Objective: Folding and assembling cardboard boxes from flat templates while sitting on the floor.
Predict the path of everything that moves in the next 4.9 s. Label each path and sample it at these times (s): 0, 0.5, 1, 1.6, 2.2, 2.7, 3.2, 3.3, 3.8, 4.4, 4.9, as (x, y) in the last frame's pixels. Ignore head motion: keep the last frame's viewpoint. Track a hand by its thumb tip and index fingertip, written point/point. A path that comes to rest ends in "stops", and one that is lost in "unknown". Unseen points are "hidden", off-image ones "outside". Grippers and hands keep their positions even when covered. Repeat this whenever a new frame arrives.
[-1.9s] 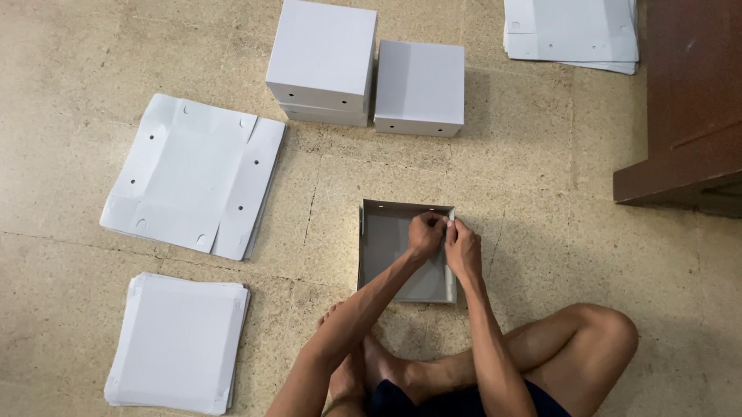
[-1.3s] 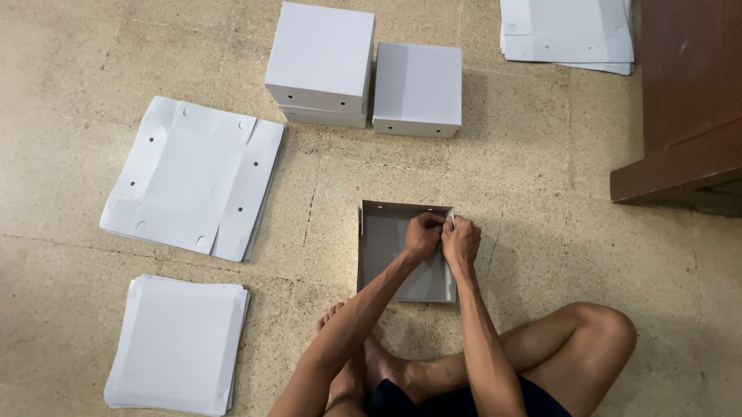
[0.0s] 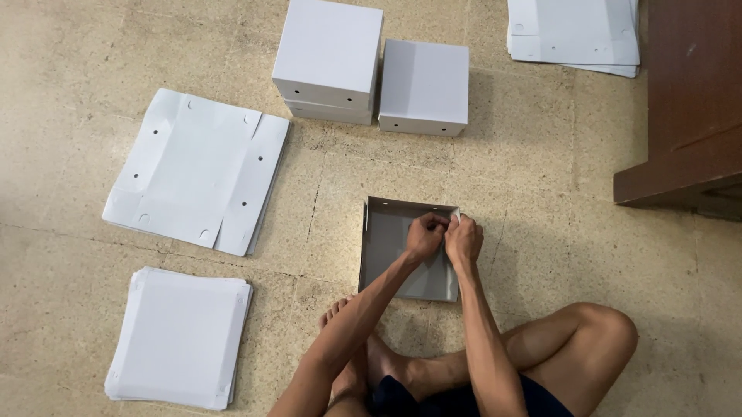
open cardboard box with grey interior: hidden (409, 249) (410, 249) (411, 249) (411, 248) (410, 248) (413, 250) (409, 246) (401, 226) (407, 240) (405, 240)

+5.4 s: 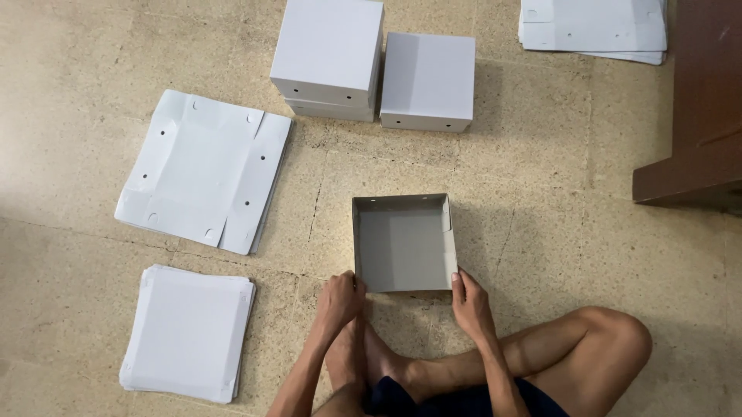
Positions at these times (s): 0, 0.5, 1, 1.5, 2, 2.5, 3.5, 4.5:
left hand: (357, 279)/(354, 292) (360, 274)/(357, 283) (358, 277)/(354, 286) (361, 274)/(355, 286) (359, 279)/(349, 288) (358, 276)/(351, 286) (449, 300)/(447, 291) (439, 299)/(440, 298)
right hand: (455, 278)/(451, 272) (461, 286)/(458, 287) (460, 286)/(457, 283) (460, 286)/(456, 282) (458, 285)/(453, 287) (458, 286)/(454, 286) (460, 279)/(457, 265) (451, 293)/(445, 300)

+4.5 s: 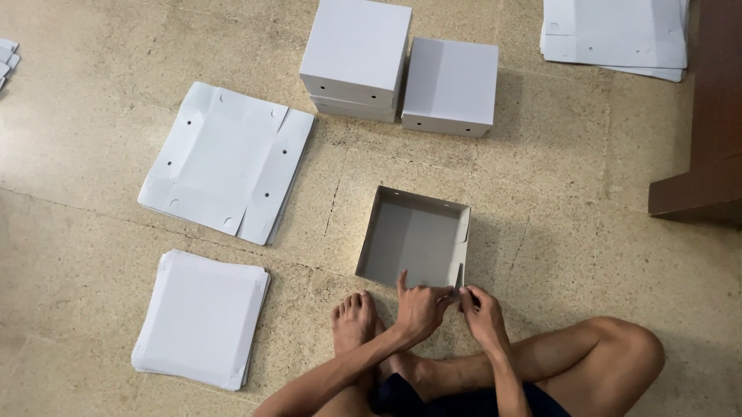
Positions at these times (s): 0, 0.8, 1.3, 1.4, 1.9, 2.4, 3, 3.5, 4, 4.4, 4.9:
open cardboard box with grey interior: (414, 240) (408, 239) (407, 239) (407, 240) (408, 241) (415, 252) (416, 254) (420, 255) (422, 260) stops
left hand: (449, 298)/(450, 297) (434, 301)/(435, 290) (436, 299)/(440, 290) (436, 300)/(441, 289) (438, 305)/(445, 296) (450, 302)/(449, 290) (443, 291)/(445, 286) (376, 273)/(363, 271) (368, 288)/(361, 292) (368, 286)/(360, 289) (367, 286)/(362, 295)
right hand: (461, 293)/(455, 300) (455, 295)/(449, 293) (453, 297)/(448, 296) (451, 297)/(447, 298) (449, 296)/(445, 301) (456, 305)/(456, 304) (453, 299)/(461, 306) (456, 303)/(467, 316) (457, 306)/(472, 313) stops

